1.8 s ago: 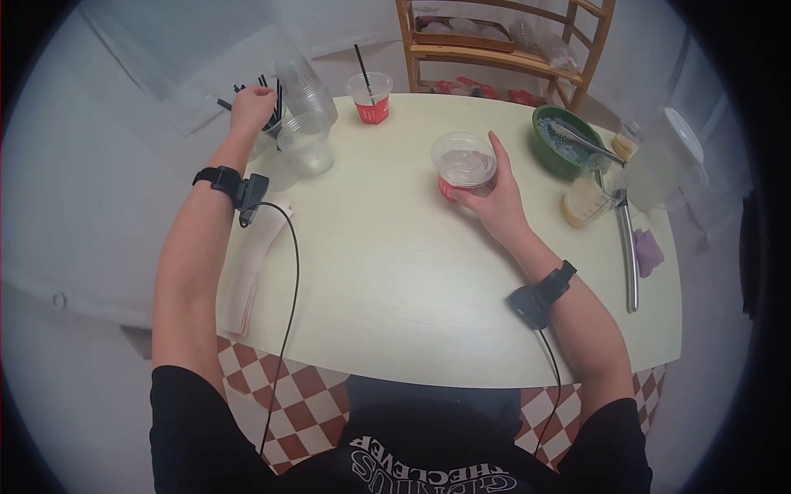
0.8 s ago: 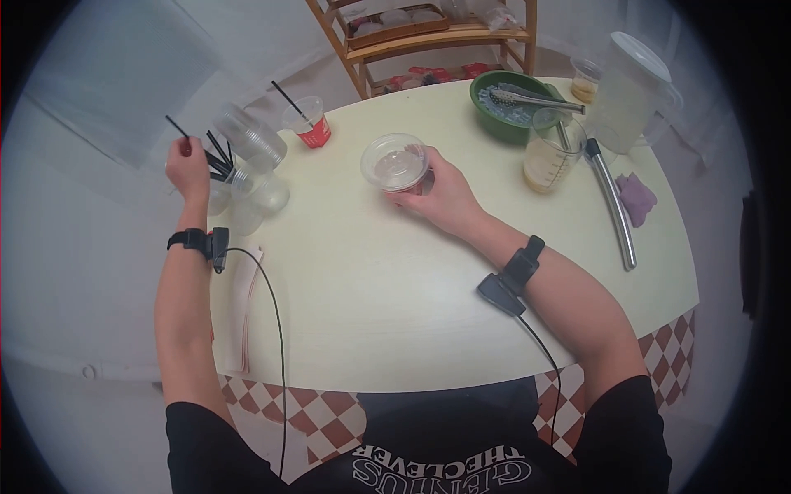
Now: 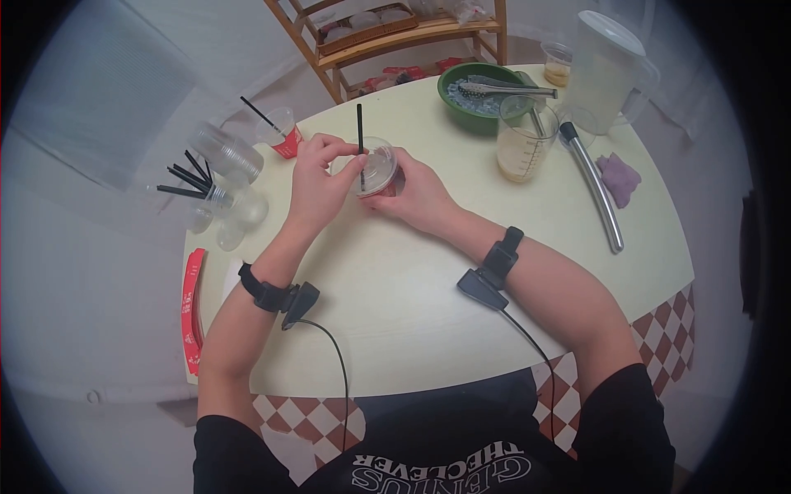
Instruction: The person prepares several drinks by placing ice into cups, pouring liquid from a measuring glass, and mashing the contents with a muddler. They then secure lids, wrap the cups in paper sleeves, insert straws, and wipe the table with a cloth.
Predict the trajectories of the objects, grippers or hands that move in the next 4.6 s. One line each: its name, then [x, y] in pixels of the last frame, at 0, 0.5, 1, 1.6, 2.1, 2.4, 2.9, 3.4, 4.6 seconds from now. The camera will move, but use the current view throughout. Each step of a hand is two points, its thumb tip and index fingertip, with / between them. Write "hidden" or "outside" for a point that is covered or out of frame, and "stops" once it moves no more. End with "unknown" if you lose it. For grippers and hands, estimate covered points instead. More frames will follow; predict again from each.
lidded plastic cup with red sleeve: [376, 172] [364, 171] [333, 122] [325, 116] stops
black straw: [361, 146] [355, 147] [323, 98] [313, 92] stops
clear plastic cup: [242, 205] [242, 205] [242, 205] [242, 205] [242, 205] [235, 198] [278, 177] [365, 197] [378, 194]
metal ice tongs: [504, 89] [504, 89] [504, 89] [504, 89] [504, 89] [504, 89] [504, 89] [494, 87] [469, 79]
left hand: [361, 158]/[356, 150] [307, 184]/[311, 175] [321, 182]/[324, 183] [322, 180]/[324, 182] [246, 187]/[223, 178] [246, 192]/[221, 183] [300, 188]/[265, 144] [386, 226]/[341, 159] [390, 227]/[362, 175]
right hand: [366, 203]/[378, 163] [362, 201]/[376, 158] [326, 143]/[344, 113] [341, 149]/[358, 109] [378, 220]/[365, 197] [382, 220]/[369, 200] [392, 161]/[375, 146] [503, 92]/[498, 67] [495, 80]/[484, 68]

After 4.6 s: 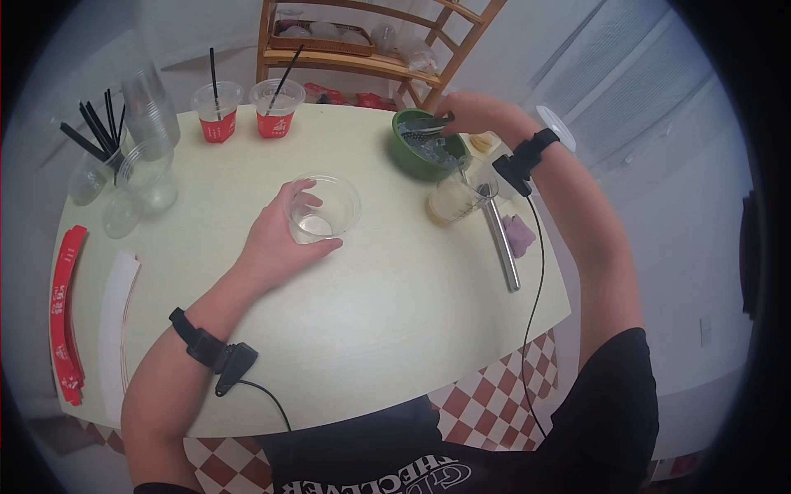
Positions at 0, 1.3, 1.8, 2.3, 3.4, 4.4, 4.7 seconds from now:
metal ice tongs: [428, 127] [448, 132] [362, 177] [437, 109] [459, 159] stops
clump of ice cubes: hidden [429, 129] [343, 181] [319, 226] [318, 229] [323, 235] [323, 235]
measuring glass: [460, 194] [460, 194] [460, 194] [460, 194] [460, 194] [404, 190] [389, 187]
right hand: [449, 136]/[440, 122] [465, 135]/[452, 117] [410, 179]/[384, 151] [450, 123]/[444, 97] [498, 176]/[508, 150] [396, 225]/[404, 143] [390, 218]/[380, 144]

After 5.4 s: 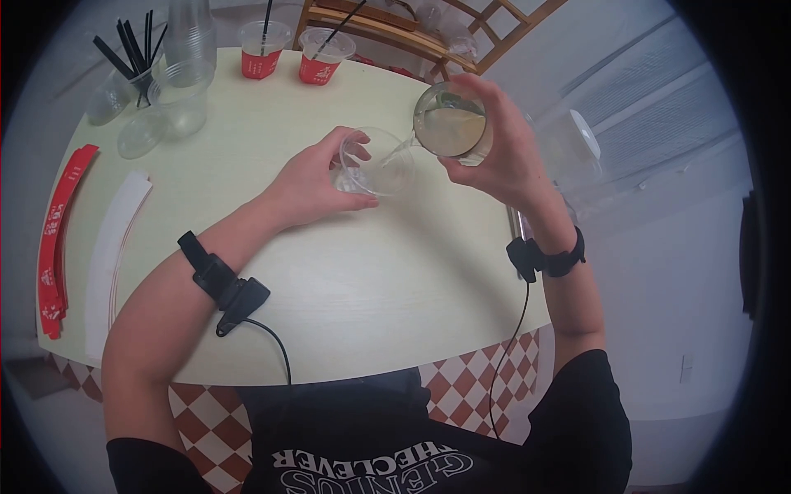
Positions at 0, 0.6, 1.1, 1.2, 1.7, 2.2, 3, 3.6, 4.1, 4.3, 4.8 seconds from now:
measuring glass: [452, 123] [441, 134] [477, 166] [478, 167] [485, 165] stops
steel muddler with black tip: [515, 222] [515, 222] [515, 222] [515, 222] [519, 222] [603, 226] [444, 103] [401, 105] [415, 109] [417, 115] [434, 133]
right hand: [448, 155]/[455, 78] [424, 172]/[446, 90] [467, 164]/[501, 139] [468, 167]/[502, 143] [509, 217]/[524, 211] [611, 223]/[602, 198] [426, 105]/[417, 78] [366, 79]/[391, 120] [374, 83]/[393, 120] [386, 79]/[398, 118] [418, 92]/[415, 133]

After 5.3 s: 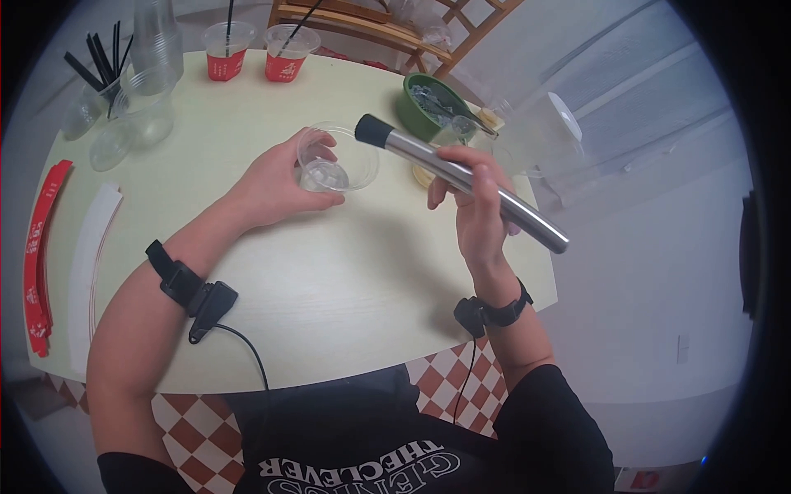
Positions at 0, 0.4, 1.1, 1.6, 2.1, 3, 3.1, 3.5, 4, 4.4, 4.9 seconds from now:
clear plastic cup: [335, 159] [335, 161] [334, 161] [338, 165] [331, 162] [333, 165] [333, 165] [354, 169] [347, 177] [341, 176] [337, 174]
steel muddler with black tip: [460, 179] [525, 229] [496, 210] [503, 212] stops
clear plastic lid: [82, 116] [82, 116] [82, 116] [82, 116] [82, 116] [81, 95] [107, 52] [322, 160] [322, 162] [325, 163] [331, 157]
left hand: [333, 201]/[329, 147] [336, 201]/[330, 146] [330, 205]/[332, 143] [326, 204]/[326, 129] [100, 112]/[97, 101] [106, 106]/[88, 72] [141, 57]/[120, 19] [346, 196]/[351, 137] [328, 169]/[329, 129] [331, 181]/[327, 116] [321, 177]/[312, 121]
right hand: [469, 163]/[430, 158] [550, 220]/[514, 206] [504, 215]/[487, 200] [356, 210]/[386, 134] [319, 197]/[354, 125] [319, 202]/[352, 131] [319, 204]/[351, 131] [372, 175]/[371, 121] [361, 167]/[353, 138] [353, 168]/[344, 142] [343, 181]/[355, 127]

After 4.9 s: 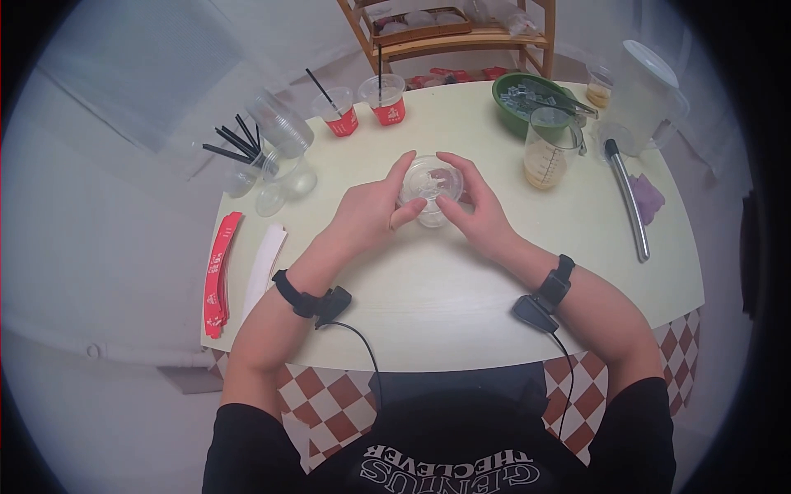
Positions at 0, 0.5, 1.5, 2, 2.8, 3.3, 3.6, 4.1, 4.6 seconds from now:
clear plastic cup: [431, 198] [428, 194] [426, 192] hidden hidden [415, 213] stops
clear plastic lid: [431, 183] [428, 181] [426, 180] hidden hidden [412, 175] stops
red and white paper sleeve: [262, 269] [262, 269] [262, 269] [270, 277] [306, 228] [362, 50] [441, 140] [418, 178] [425, 187]
left hand: [422, 202]/[408, 158] [248, 121]/[243, 122] [246, 140]/[238, 143] [275, 270]/[259, 242] [327, 265]/[339, 198] [246, 84]/[275, 42] [373, 101]/[411, 123] [408, 125]/[415, 146] [426, 136]/[417, 160]

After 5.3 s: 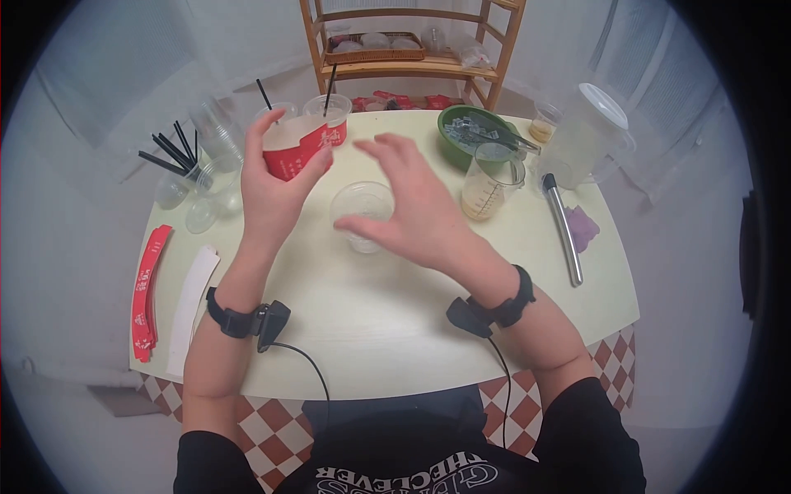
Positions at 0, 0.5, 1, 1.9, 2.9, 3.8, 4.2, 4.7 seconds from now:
clear plastic cup: [365, 222] [384, 190] [361, 207] [366, 199] [365, 194] stops
clear plastic lid: [363, 207] [382, 173] [360, 202] [370, 184] stops
red and white paper sleeve: [294, 151] [329, 201] [342, 227] [346, 224] [370, 216] [374, 219] [390, 212] [399, 213]
black straw: hidden hidden hidden hidden hidden [189, 149] [164, 121] [351, 138]
left hand: [338, 163]/[301, 117] [354, 214]/[331, 179] [381, 244]/[374, 187] [379, 251]/[357, 170] [192, 139]/[189, 139] [196, 142]/[193, 145] [160, 116]/[157, 118] [349, 138]/[347, 131]
right hand: [347, 216]/[367, 142] [372, 206]/[370, 150] [356, 224]/[349, 173] [358, 203]/[359, 157] [353, 222]/[389, 144] [353, 221]/[382, 149] [354, 222]/[380, 153] [354, 222]/[377, 158]

